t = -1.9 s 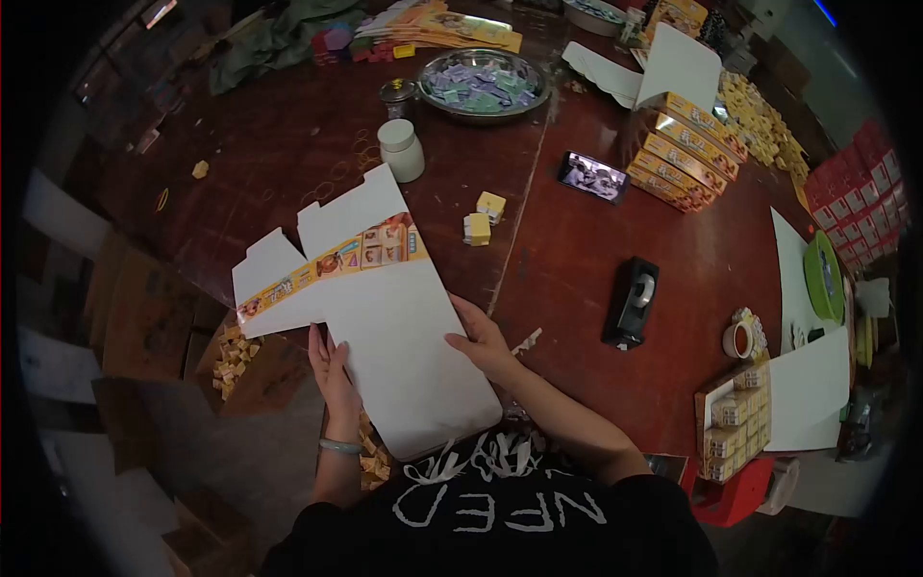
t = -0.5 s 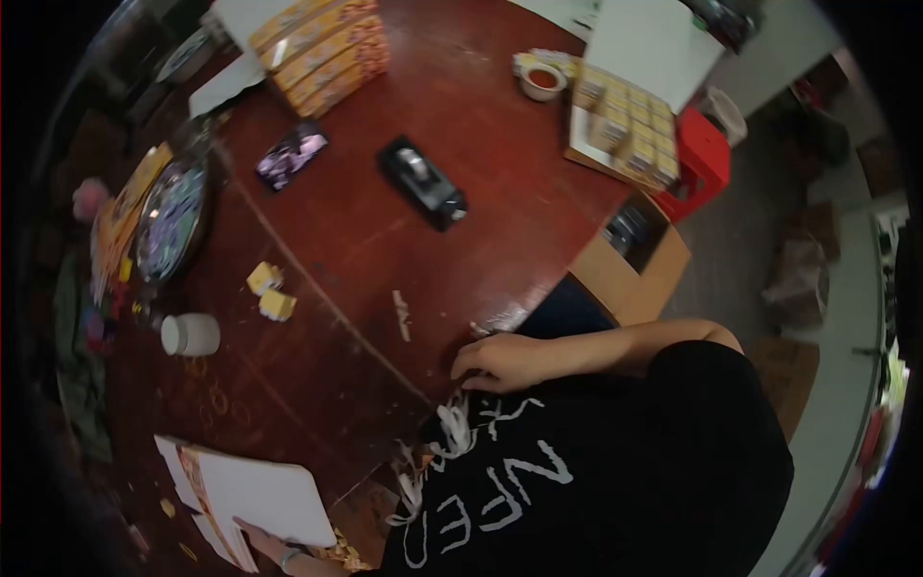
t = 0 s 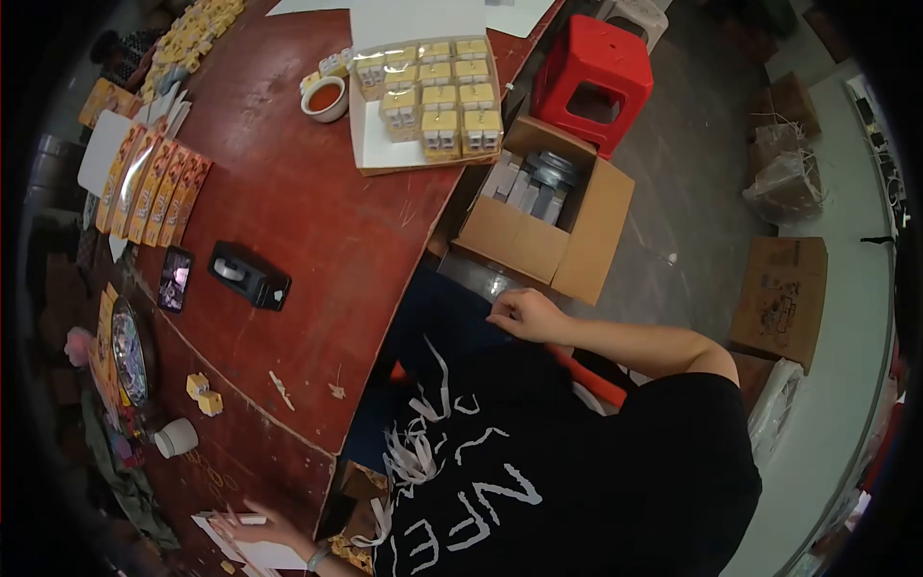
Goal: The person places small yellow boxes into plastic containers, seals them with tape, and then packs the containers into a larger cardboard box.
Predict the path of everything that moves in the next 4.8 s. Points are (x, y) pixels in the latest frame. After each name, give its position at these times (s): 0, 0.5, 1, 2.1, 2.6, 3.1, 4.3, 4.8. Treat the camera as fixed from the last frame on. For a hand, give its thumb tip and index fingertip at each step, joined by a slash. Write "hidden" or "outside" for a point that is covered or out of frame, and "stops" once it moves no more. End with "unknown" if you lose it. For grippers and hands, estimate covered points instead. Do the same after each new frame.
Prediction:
stack of flat clear plastic box blanks: (555, 170) (555, 170) (555, 170) (539, 170) (548, 162) (580, 171) (294, 457) (294, 498)
thin rubber band: hidden hidden hidden hidden hidden hidden (302, 447) (248, 474)
left hand: (241, 503)/(222, 509) (427, 253)/(420, 205) (416, 245)/(418, 220) (416, 250)/(405, 224) (413, 252)/(397, 223) (447, 236)/(429, 190) (293, 458)/(287, 444) (288, 513)/(287, 488)
right hand: (492, 322)/(496, 318) (551, 197)/(554, 191) (543, 215)/(548, 206) (553, 167)/(553, 164) (556, 175)/(565, 160) (607, 179)/(590, 168) (314, 448)/(311, 442) (240, 466)/(246, 465)

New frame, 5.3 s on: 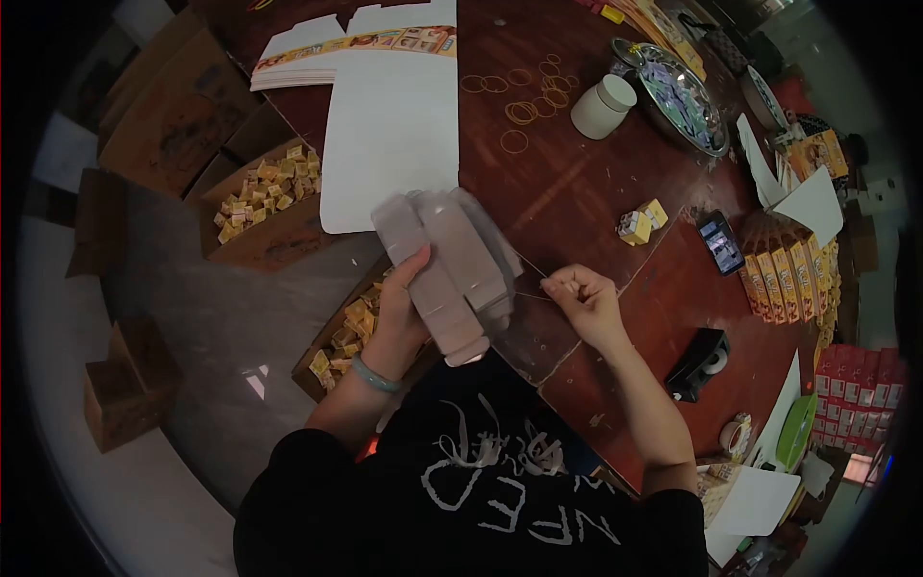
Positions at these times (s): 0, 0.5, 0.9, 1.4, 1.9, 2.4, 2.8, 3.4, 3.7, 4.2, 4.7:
stack of flat clear plastic box blanks: (450, 271) (485, 346) (495, 395) (508, 403) (519, 423) (520, 421) (519, 231) (537, 252) (538, 230) (552, 246) (556, 263)
thin rubber band: (534, 281) (582, 166) (555, 146) hidden hidden hidden hidden hidden hidden hidden hidden
clear plastic container: hidden hidden hidden hidden hidden hidden hidden hidden hidden (592, 306) (633, 335)
left hand: (427, 247)/(448, 238) (482, 349)/(496, 326) (490, 430)/(496, 387) (512, 432)/(512, 385) (529, 476)/(522, 421) (534, 471)/(529, 417) (560, 279)/(536, 199) (578, 310)/(561, 209) (581, 281)/(575, 196) (586, 349)/(604, 273) (620, 361)/(641, 295)
right hand: (545, 283)/(546, 288) (585, 160)/(578, 165) (560, 125)/(563, 118) (542, 426)/(558, 401) (532, 478)/(564, 458) (546, 467)/(553, 461) (559, 437)/(577, 419) (566, 329)/(615, 302) (567, 296)/(610, 275) (575, 293)/(583, 290) (641, 336)/(642, 328)

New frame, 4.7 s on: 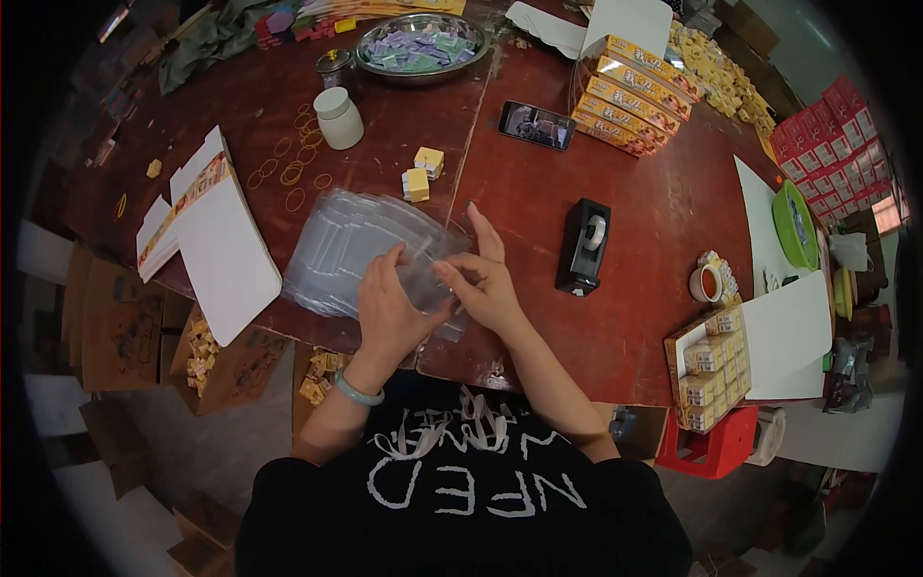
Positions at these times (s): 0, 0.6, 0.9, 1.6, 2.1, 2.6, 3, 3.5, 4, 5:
clear plastic container: (430, 278) (459, 282) (477, 326) (463, 336) (399, 369) (343, 371) (327, 408) (317, 417) (323, 435) (468, 374)
small yellow printed box: hidden hidden hidden hidden hidden hidden hidden (317, 413) (361, 400) (556, 351)
left hand: (445, 306)/(403, 244) (462, 312)/(434, 259) (471, 323)/(474, 329) (459, 366)/(460, 330) (351, 359)/(402, 348) (351, 407)/(325, 369) (337, 413)/(323, 397) (322, 408)/(321, 400) (307, 458)/(358, 397) (481, 391)/(456, 348)
right hand: (437, 274)/(438, 265) (482, 297)/(489, 263) (491, 307)/(487, 316) (484, 332)/(479, 314) (417, 362)/(416, 320) (368, 389)/(372, 341) (385, 412)/(376, 400) (386, 423)/(375, 409) (378, 442)/(370, 386) (550, 373)/(577, 341)

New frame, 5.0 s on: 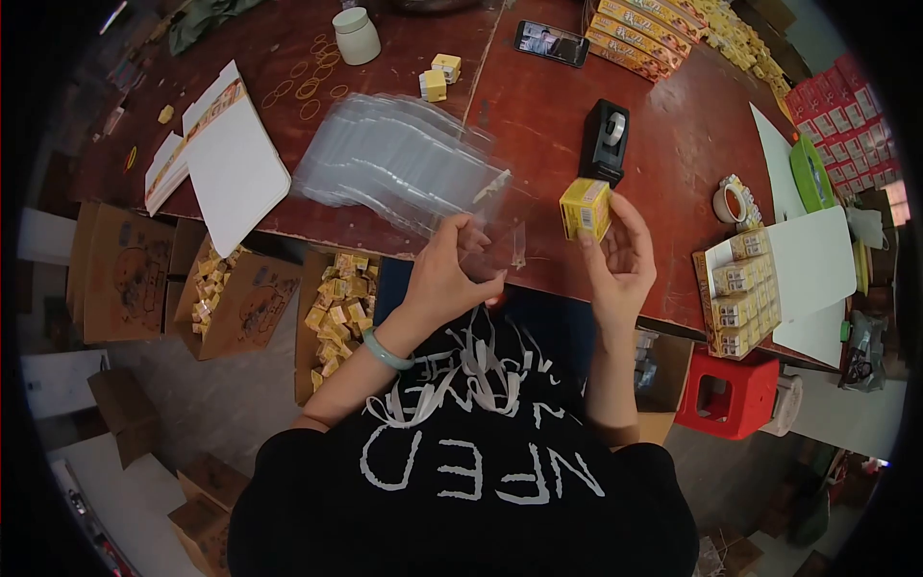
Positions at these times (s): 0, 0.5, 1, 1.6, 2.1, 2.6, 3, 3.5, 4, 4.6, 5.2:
clear plastic container: (487, 252) (495, 249) (492, 250) (494, 238) (492, 239) (516, 270) (524, 260) (525, 261) (527, 268) (528, 261) (546, 269)
small yellow printed box: (586, 209) (542, 201) (526, 223) (521, 213) (496, 232) (517, 269) (526, 257) (526, 260) (528, 267) (528, 258) (552, 245)
left hand: (501, 274)/(474, 221) (507, 272)/(481, 216) (510, 273)/(483, 217) (508, 268)/(475, 215) (519, 265)/(477, 203) (536, 289)/(510, 235) (544, 284)/(507, 214) (545, 281)/(511, 215) (543, 288)/(509, 221) (552, 280)/(512, 216) (560, 244)/(552, 224)
right hand: (581, 235)/(608, 198) (550, 236)/(554, 198) (548, 253)/(535, 215) (538, 242)/(531, 209) (524, 250)/(513, 223) (531, 242)/(519, 223) (528, 265)/(526, 233) (535, 250)/(528, 236) (546, 250)/(536, 242) (547, 254)/(538, 237) (572, 231)/(573, 223)

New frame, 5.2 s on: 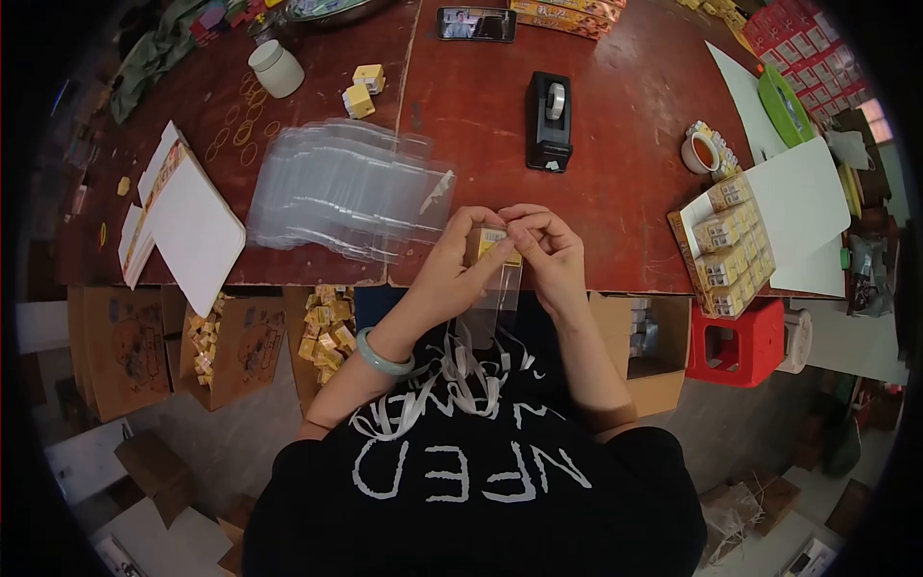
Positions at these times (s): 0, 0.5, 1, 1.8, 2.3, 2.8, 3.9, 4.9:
clear plastic container: (498, 274) hidden hidden (554, 221) (555, 186) (565, 201) (506, 220) (503, 277)
small yellow printed box: (499, 248) hidden hidden (565, 215) (556, 185) (547, 186) (499, 215) (496, 274)
yellow and white cube keychain: hidden hidden hidden hidden hidden hidden (640, 130) (626, 240)
left hand: (507, 246)/(497, 224) (538, 190)/(539, 180) (536, 190)/(537, 174) (575, 252)/(574, 192) (576, 224)/(565, 152) (546, 233)/(560, 146) (522, 237)/(512, 178) (520, 298)/(511, 241)
right hand: (517, 229)/(517, 221) (557, 138)/(553, 142) (550, 177)/(549, 176) (582, 204)/(563, 152) (571, 192)/(577, 168) (594, 202)/(594, 200) (647, 140)/(636, 96) (640, 260)/(622, 221)

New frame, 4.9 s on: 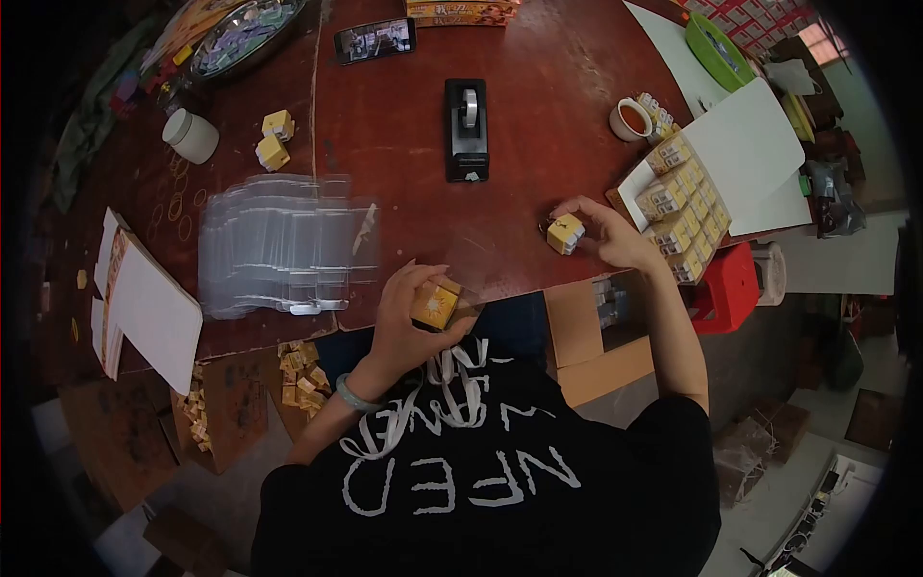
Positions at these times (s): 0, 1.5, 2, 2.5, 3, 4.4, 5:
clear plastic container: (441, 306) (458, 300) (459, 333) (449, 321) (443, 322) hidden (460, 277)
yellow and white cube keychain: (564, 234) (458, 302) (459, 332) (449, 321) (443, 320) hidden (470, 260)
left hand: (463, 321)/(440, 270) (488, 318)/(423, 273) (493, 327)/(448, 313) (495, 320)/(415, 274) (495, 324)/(419, 275) (454, 208)/(451, 195) (496, 300)/(478, 223)
right hand: (582, 250)/(555, 216) (478, 314)/(516, 226) (465, 312)/(447, 286) (452, 339)/(438, 309) (452, 343)/(445, 325) (475, 183)/(475, 186) (497, 244)/(453, 207)

